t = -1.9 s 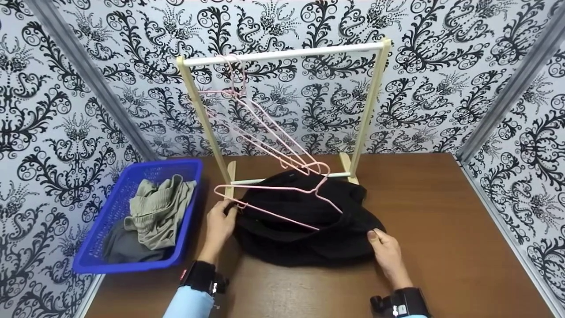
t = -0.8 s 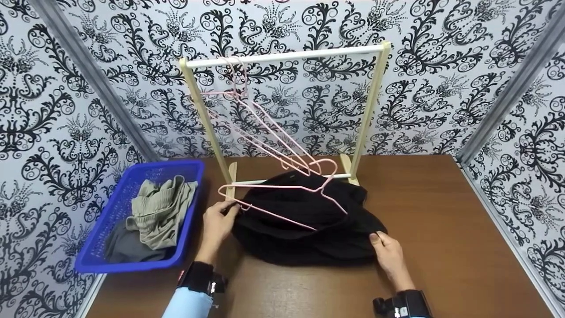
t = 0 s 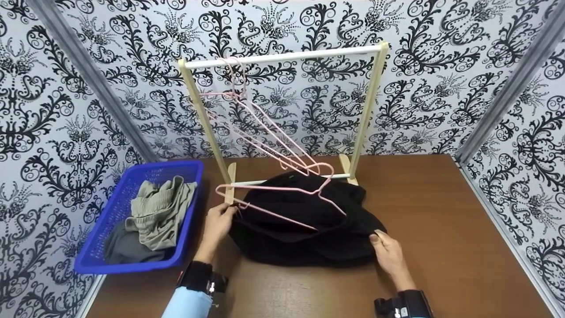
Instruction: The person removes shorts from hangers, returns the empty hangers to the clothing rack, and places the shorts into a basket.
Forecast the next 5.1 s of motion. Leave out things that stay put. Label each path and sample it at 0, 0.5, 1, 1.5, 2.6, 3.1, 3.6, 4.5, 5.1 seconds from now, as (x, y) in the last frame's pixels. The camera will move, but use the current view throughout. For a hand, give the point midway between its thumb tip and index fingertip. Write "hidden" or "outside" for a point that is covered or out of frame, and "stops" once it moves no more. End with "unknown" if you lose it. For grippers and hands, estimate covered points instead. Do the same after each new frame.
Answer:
pink hanger: (293, 189) (293, 189) (293, 189) (286, 186) (282, 193) (282, 189) (276, 194) (271, 203) (269, 202)
left hand: (237, 211) (244, 208) (243, 201) (264, 194) (296, 195) (295, 191) (296, 191) (291, 196) (285, 195)
right hand: (372, 235) (371, 233) (372, 237) (368, 235) (363, 231) (362, 225) (363, 224) (369, 221) (372, 223)

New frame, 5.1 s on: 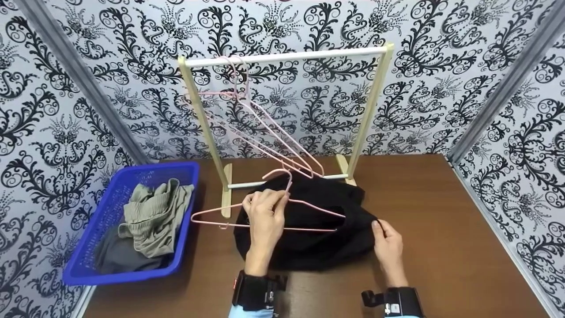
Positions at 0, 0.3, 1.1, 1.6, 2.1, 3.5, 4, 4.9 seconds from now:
pink hanger: (279, 207) (278, 206) (276, 206) (276, 205) (276, 205) (289, 206) (296, 205) (295, 188)
left hand: (290, 197) (289, 198) (286, 196) (284, 196) (283, 196) (298, 196) (304, 195) (288, 186)
right hand: (374, 224) (375, 225) (382, 230) (383, 235) (384, 239) (372, 221) (366, 230) (371, 224)

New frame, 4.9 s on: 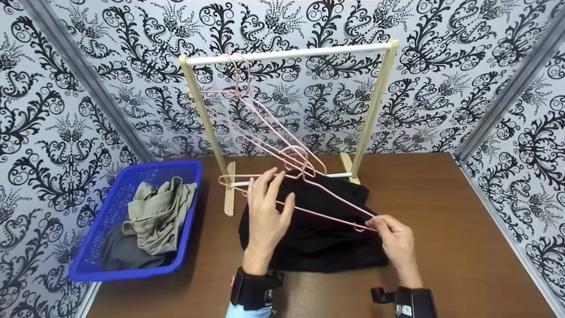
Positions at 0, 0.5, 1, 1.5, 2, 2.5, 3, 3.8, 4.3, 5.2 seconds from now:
pink hanger: (298, 186) (295, 167) (290, 149) (283, 137) (274, 125) (260, 111) (251, 107) (246, 111) stops
left hand: (290, 185) (276, 183) (265, 183) (263, 185) (264, 187) (263, 188) (264, 189) (264, 192) (268, 195) (279, 206)
right hand: (374, 223) (375, 211) (371, 197) (366, 187) (356, 174) (335, 164) (317, 160) (304, 159) (303, 165) (325, 178)

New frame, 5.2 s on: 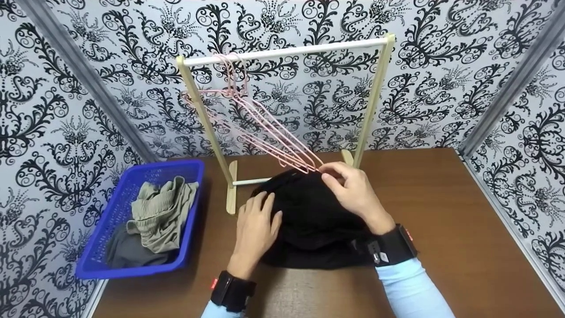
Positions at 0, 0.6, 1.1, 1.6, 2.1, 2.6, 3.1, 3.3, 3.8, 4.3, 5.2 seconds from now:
left hand: (279, 204) (285, 215) (290, 226) (294, 235) (296, 236) (304, 231) (311, 222) (313, 219) (321, 215) unknown
right hand: (323, 176) (333, 190) (340, 200) (347, 205) (353, 207) (359, 207) (361, 208) (360, 207) (359, 205) (350, 206) (338, 211)

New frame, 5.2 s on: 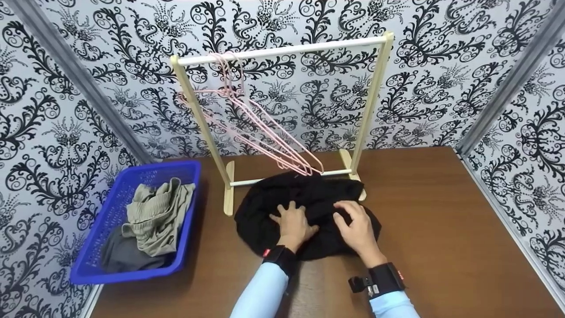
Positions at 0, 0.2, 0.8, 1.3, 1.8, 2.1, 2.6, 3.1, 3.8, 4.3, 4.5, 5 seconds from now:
black shorts: (306, 216) (304, 216) (297, 219) (295, 223) (291, 223) (287, 223) (282, 222) (274, 217) (267, 209) (254, 201) (247, 197) (225, 186)
left hand: (313, 220) (307, 222) (294, 225) (290, 228) (285, 227) (282, 224) (275, 223) (260, 220) (246, 214) (228, 209) (222, 207) (198, 197)
right hand: (337, 212) (336, 212) (337, 216) (337, 219) (336, 222) (335, 222) (332, 222) (330, 221) (326, 221) (321, 219) (319, 218) (315, 217)

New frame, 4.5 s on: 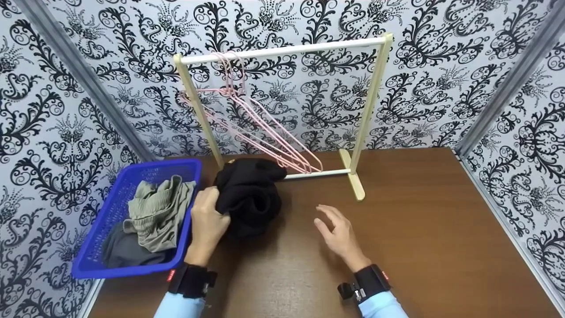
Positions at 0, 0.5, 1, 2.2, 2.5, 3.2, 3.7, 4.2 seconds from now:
black shorts: (247, 194) (225, 183) (211, 179) (159, 188) (150, 192) (160, 199) (167, 203) (167, 205)
left hand: (222, 203) (199, 194) (181, 190) (131, 202) (124, 203) (146, 193) (160, 206) (169, 203)

